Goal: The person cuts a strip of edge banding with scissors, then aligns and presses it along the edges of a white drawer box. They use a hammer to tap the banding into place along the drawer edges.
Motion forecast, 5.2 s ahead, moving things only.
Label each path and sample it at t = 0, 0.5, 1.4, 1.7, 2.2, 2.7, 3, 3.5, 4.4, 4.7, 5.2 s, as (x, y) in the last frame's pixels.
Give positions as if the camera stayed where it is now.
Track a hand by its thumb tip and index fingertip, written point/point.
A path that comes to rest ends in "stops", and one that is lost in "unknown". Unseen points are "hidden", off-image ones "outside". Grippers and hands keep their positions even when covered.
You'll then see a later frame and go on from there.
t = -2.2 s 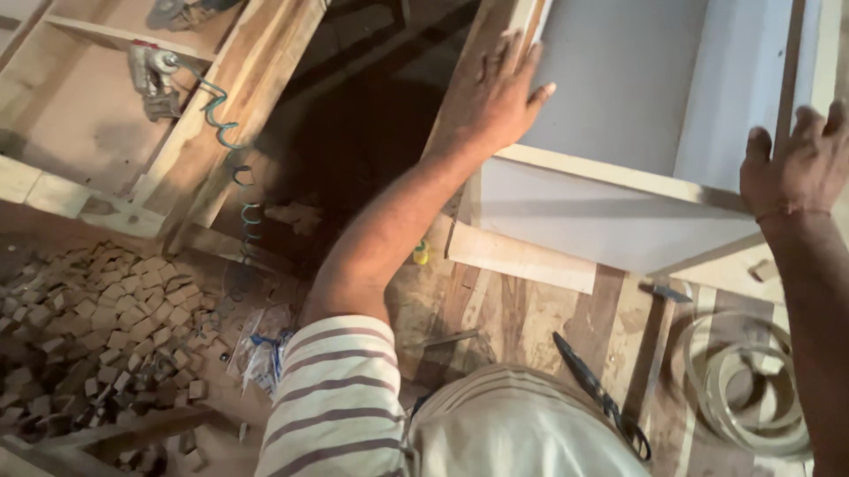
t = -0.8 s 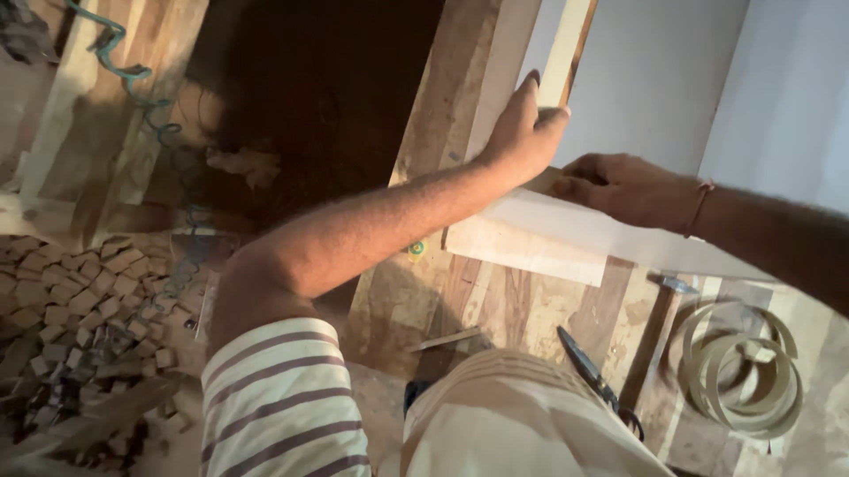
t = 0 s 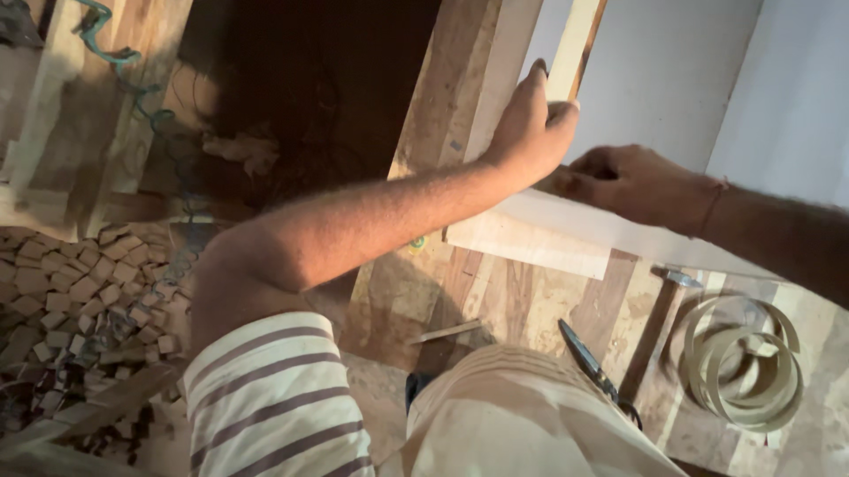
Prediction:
cream edge banding strip: (706, 241) (700, 246) (712, 230) (710, 239) (697, 219) (697, 224) (688, 215) (686, 198) (687, 221) (708, 227) (689, 208)
left hand: (571, 103)/(534, 59) (586, 90)/(575, 81) (571, 103)/(537, 62) (570, 94)/(566, 84) (541, 135)/(537, 109) (559, 187)/(537, 121) (554, 135)/(531, 114) (525, 121)/(516, 111) (608, 234)/(624, 187) (600, 227)/(612, 178) (598, 214)/(606, 167)
right hand: (557, 181)/(575, 177) (571, 186)/(587, 182) (558, 179)/(579, 176) (569, 177)/(592, 172) (585, 166)/(600, 159) (582, 166)/(603, 163) (563, 165)/(596, 159) (662, 190)/(669, 174) (679, 249)/(693, 232) (713, 262)/(737, 245) (688, 252)/(743, 232)

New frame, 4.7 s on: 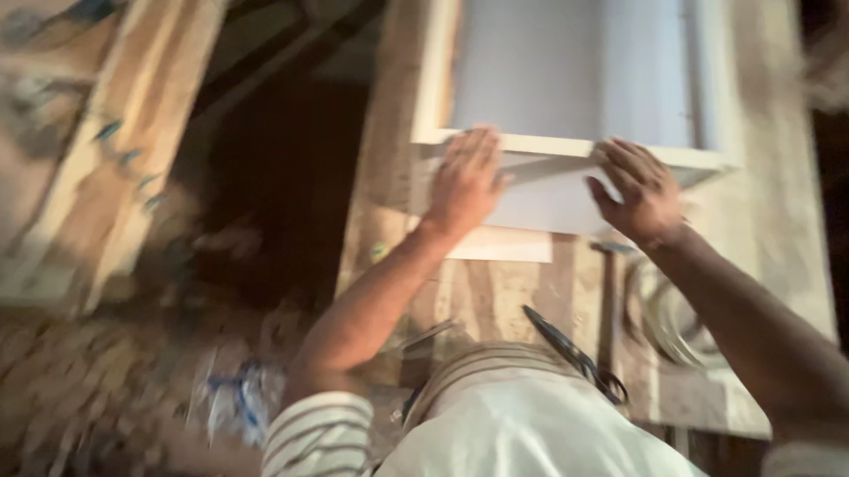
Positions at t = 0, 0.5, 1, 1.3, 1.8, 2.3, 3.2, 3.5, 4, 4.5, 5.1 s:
cream edge banding strip: (568, 147) (552, 142) (553, 144) (550, 144) (555, 146) (574, 148) (567, 150) (552, 149) (580, 132) (593, 138) (634, 156)
left hand: (506, 179)/(496, 138) (500, 169)/(488, 131) (495, 168)/(486, 132) (493, 169)/(483, 131) (529, 179)/(510, 136) (542, 176)/(529, 137) (689, 172)/(686, 151) (682, 172)/(677, 154) (562, 149)/(564, 121) (446, 145)/(450, 125) (460, 130)/(444, 151)
right hand: (588, 174)/(594, 156) (573, 177)/(599, 150) (651, 187)/(678, 157) (688, 189)/(728, 164) (665, 175)/(704, 144) (678, 174)/(694, 173) (686, 273)/(690, 268) (688, 292)/(692, 290) (692, 282)/(694, 279) (650, 288)/(655, 286) (493, 142)/(504, 134)

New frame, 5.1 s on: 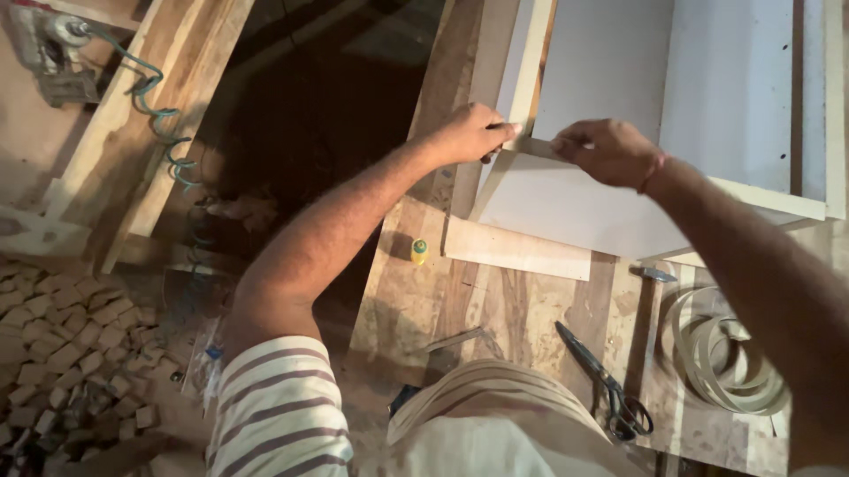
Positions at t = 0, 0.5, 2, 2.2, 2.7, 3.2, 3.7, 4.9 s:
cream edge banding strip: (710, 188) (639, 170) (652, 181) (646, 178) (633, 180) (629, 174) (655, 180) (675, 167)
left hand: (518, 128)/(495, 147) (511, 146)/(494, 161) (532, 150)/(499, 145) (530, 152)/(507, 145) (525, 136)/(507, 142) (528, 149)/(510, 148) (528, 152)/(504, 154) (561, 105)/(512, 158)
right hand: (553, 147)/(564, 139) (537, 150)/(543, 157) (585, 170)/(591, 172) (573, 171)/(585, 175) (537, 158)/(554, 169) (636, 177)/(630, 178) (694, 192)/(685, 185) (577, 151)/(579, 155)

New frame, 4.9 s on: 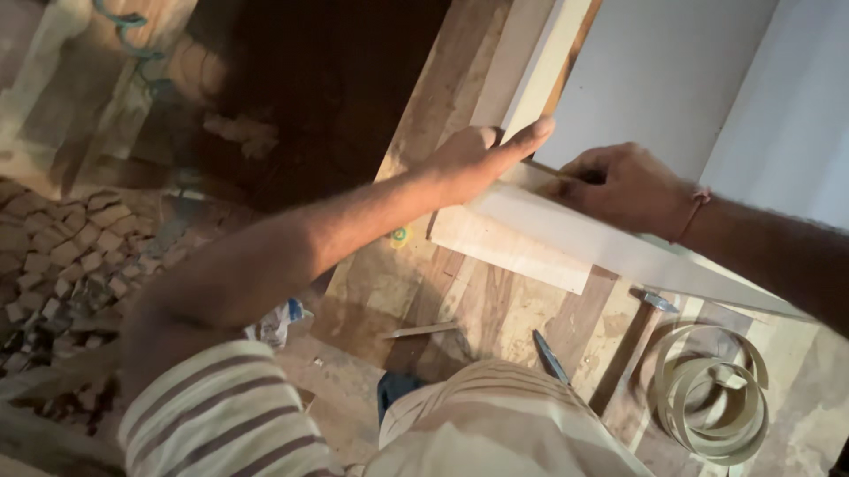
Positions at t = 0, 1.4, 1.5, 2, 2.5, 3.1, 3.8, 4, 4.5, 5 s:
cream edge banding strip: (650, 240) (636, 285) (634, 286) (597, 218) (632, 237) (586, 210) (615, 222) (639, 238) (665, 251) (611, 227)
left hand: (540, 137)/(478, 176) (512, 129)/(497, 120) (513, 127)/(499, 119) (510, 156)/(473, 118) (513, 172)/(497, 121) (512, 178)/(496, 137) (575, 264)/(604, 205) (587, 277)/(630, 214) (600, 271)/(613, 194) (685, 322)/(745, 280)
right hand: (552, 186)/(559, 185) (525, 227)/(542, 215) (517, 220)/(534, 213) (600, 229)/(604, 214) (765, 301)/(763, 276) (592, 243)/(587, 195) (616, 269)/(652, 221) (626, 300)/(690, 248) (687, 392)/(741, 402) (576, 353)/(595, 350)

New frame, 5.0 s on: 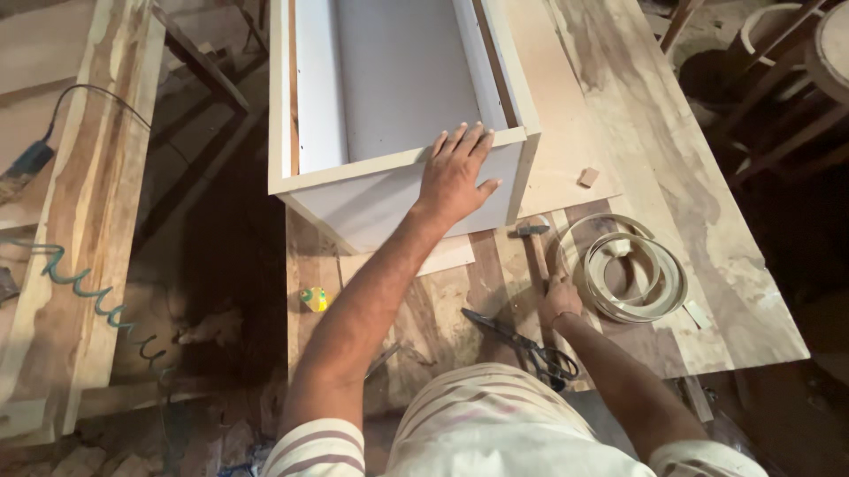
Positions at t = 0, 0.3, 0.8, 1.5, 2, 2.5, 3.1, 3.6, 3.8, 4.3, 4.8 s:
wooden-handled hammer: (541, 262) (546, 263) (546, 255) (607, 120) (564, 133) (575, 111) (571, 135) (579, 134) (585, 121) (578, 130) (556, 115)
cream edge banding strip: (395, 162) (405, 158) (408, 157) (390, 157) (367, 160) (373, 159) (379, 159) (384, 158) (383, 158) (386, 160) (376, 166)
left hand: (496, 183)/(488, 132) (496, 165)/(492, 127) (512, 141)/(496, 130) (515, 140)/(506, 124) (519, 141)/(510, 130) (521, 141)/(512, 125) (519, 148)/(509, 110) (515, 140)/(510, 125) (516, 138)/(512, 124) (511, 141)/(507, 125) (484, 152)/(477, 136)
right hand: (536, 291)/(550, 280) (542, 284)/(552, 279) (534, 279)/(546, 271) (635, 176)/(642, 145) (636, 160)/(624, 139) (635, 158)/(618, 134) (634, 161)/(621, 137) (639, 164)/(629, 139) (637, 164)/(625, 143) (636, 164)/(628, 137) (611, 162)/(599, 140)

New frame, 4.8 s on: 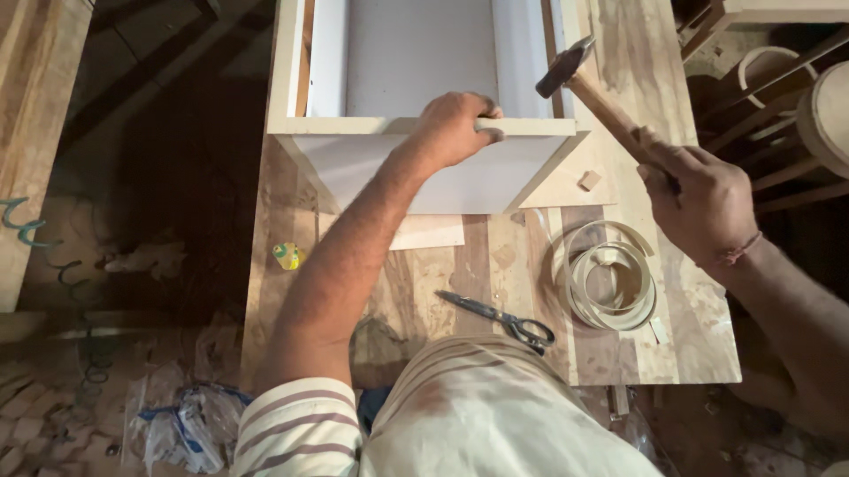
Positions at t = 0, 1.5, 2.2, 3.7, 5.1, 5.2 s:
wooden-handled hammer: (606, 110) (480, 120) (452, 115) (406, 115) (394, 116) (398, 116)
left hand: (500, 139)/(495, 120) (406, 50)/(416, 59) (377, 47)/(402, 40) (350, 123)/(351, 116) (363, 158)/(343, 119) (363, 160)/(342, 119)
right hand: (636, 171)/(628, 146) (534, 152)/(517, 127) (495, 156)/(481, 131) (448, 159)/(435, 133) (436, 157)/(424, 133) (445, 157)/(433, 131)

